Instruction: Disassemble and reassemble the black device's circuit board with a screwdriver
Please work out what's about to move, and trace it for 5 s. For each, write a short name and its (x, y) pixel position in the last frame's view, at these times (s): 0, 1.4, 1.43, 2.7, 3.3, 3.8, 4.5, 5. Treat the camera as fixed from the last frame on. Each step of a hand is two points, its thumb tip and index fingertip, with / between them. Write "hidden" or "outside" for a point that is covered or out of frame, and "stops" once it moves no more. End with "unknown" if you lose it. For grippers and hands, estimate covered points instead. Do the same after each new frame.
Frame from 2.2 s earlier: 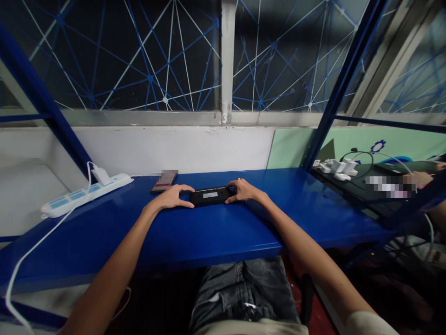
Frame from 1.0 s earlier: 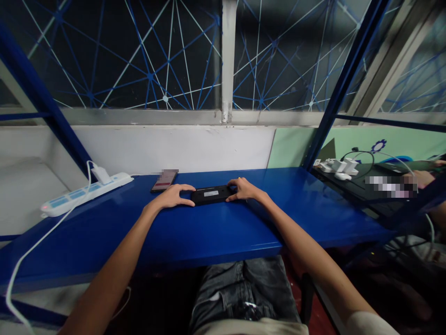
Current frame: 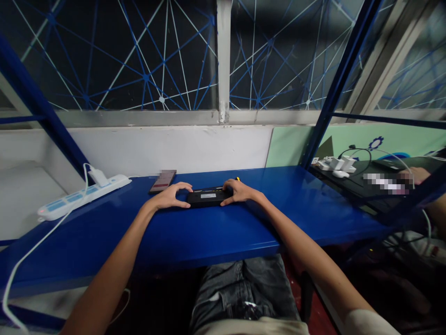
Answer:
left hand: (189, 205)/(193, 194) (190, 188)/(192, 184) (190, 188)/(192, 184) (190, 197)/(193, 190) (191, 205)/(197, 197) (190, 206)/(195, 196) stops
right hand: (223, 206)/(223, 192) (222, 185)/(221, 182) (222, 185)/(221, 182) (224, 193)/(222, 189) (226, 202)/(222, 191) stops

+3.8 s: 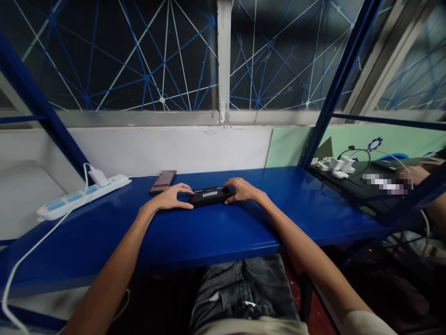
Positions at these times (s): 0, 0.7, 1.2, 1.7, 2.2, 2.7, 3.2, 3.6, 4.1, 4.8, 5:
left hand: (190, 206)/(195, 196) (191, 204)/(195, 196) (191, 204)/(195, 193) (191, 205)/(195, 193) (192, 205)/(194, 193) (191, 205)/(195, 192) (192, 205)/(195, 192) (190, 206)/(195, 193) (191, 206)/(196, 193) (191, 204)/(197, 186) (190, 204)/(196, 188)

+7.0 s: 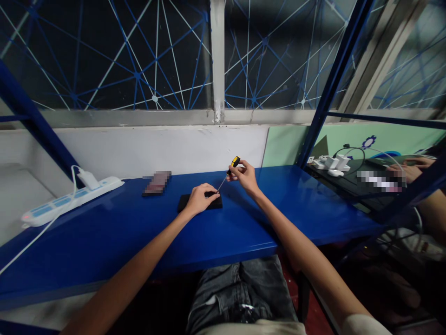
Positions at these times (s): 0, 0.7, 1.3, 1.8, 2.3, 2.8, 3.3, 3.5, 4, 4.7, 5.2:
left hand: (218, 194)/(218, 194) (217, 192)/(217, 193) (223, 206)/(222, 184) (217, 198)/(216, 178) (215, 196)/(213, 177) (215, 195)/(212, 179) (215, 197)/(213, 183) stops
right hand: (229, 166)/(234, 165) (229, 166)/(233, 164) (233, 164)/(238, 164) (238, 162)/(242, 163) (235, 163)/(240, 164) (236, 164)/(240, 161) (235, 164)/(240, 159) (236, 165)/(241, 159) (237, 167)/(240, 160) (239, 168)/(242, 158) (238, 165)/(240, 161)

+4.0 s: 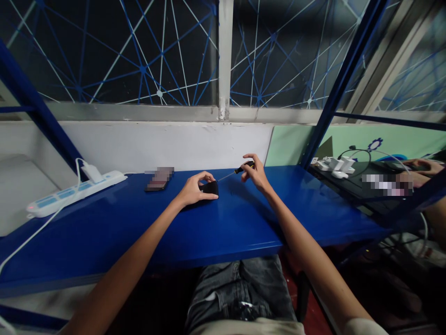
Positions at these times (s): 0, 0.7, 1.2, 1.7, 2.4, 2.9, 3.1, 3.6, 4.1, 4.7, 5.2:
black and yellow screwdriver: (238, 170) (238, 170) (238, 171) (238, 171) (238, 171) (238, 171) (238, 171) (238, 171) (239, 172) (240, 177) (240, 190)
left hand: (216, 195)/(215, 182) (217, 197)/(216, 183) (217, 196)/(216, 182) (217, 197)/(216, 181) (218, 196)/(216, 181) (217, 196)/(216, 181) (218, 196)/(216, 181) (218, 197)/(216, 181) (218, 198)/(217, 183) (219, 203)/(219, 188) (220, 208)/(220, 193)
right hand: (241, 165)/(244, 158) (243, 166)/(246, 156) (241, 163)/(243, 159) (239, 163)/(243, 162) (239, 164)/(243, 159) (240, 163)/(242, 161) (241, 165)/(244, 158) (240, 164)/(242, 158) (238, 166)/(242, 159) (238, 175)/(244, 176) (242, 196)/(243, 188)

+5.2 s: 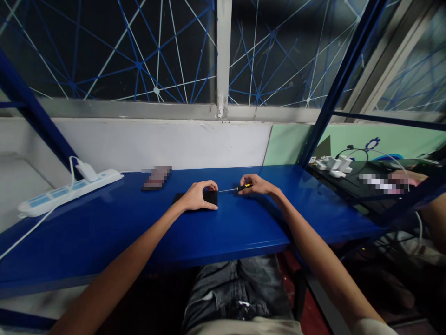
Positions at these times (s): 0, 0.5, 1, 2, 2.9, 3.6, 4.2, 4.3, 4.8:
black and yellow screwdriver: (238, 189) (238, 191) (238, 192) (238, 191) (247, 186) (238, 188) stops
left hand: (218, 208)/(218, 193) (217, 209)/(217, 194) (217, 209)/(217, 194) (216, 211)/(220, 190) (221, 202)/(222, 185) (219, 194)/(219, 193) stops
right hand: (240, 195)/(241, 188) (237, 190)/(243, 196) (237, 193)/(242, 193) (234, 191)/(243, 195) (244, 183)/(250, 188) (235, 184)/(243, 192) stops

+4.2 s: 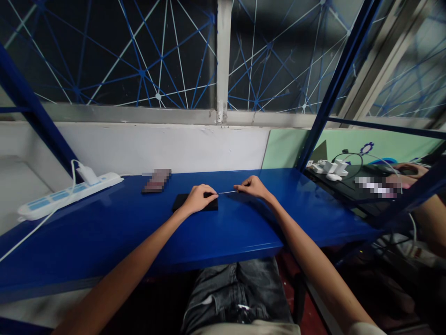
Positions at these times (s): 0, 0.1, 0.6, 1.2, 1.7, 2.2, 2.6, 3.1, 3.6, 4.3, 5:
left hand: (218, 196)/(218, 197) (218, 195)/(218, 197) (218, 196)/(220, 199) (217, 211)/(222, 192) stops
right hand: (234, 186)/(243, 195) (234, 187)/(242, 195) (234, 189)/(245, 195) (238, 195)/(248, 198) stops

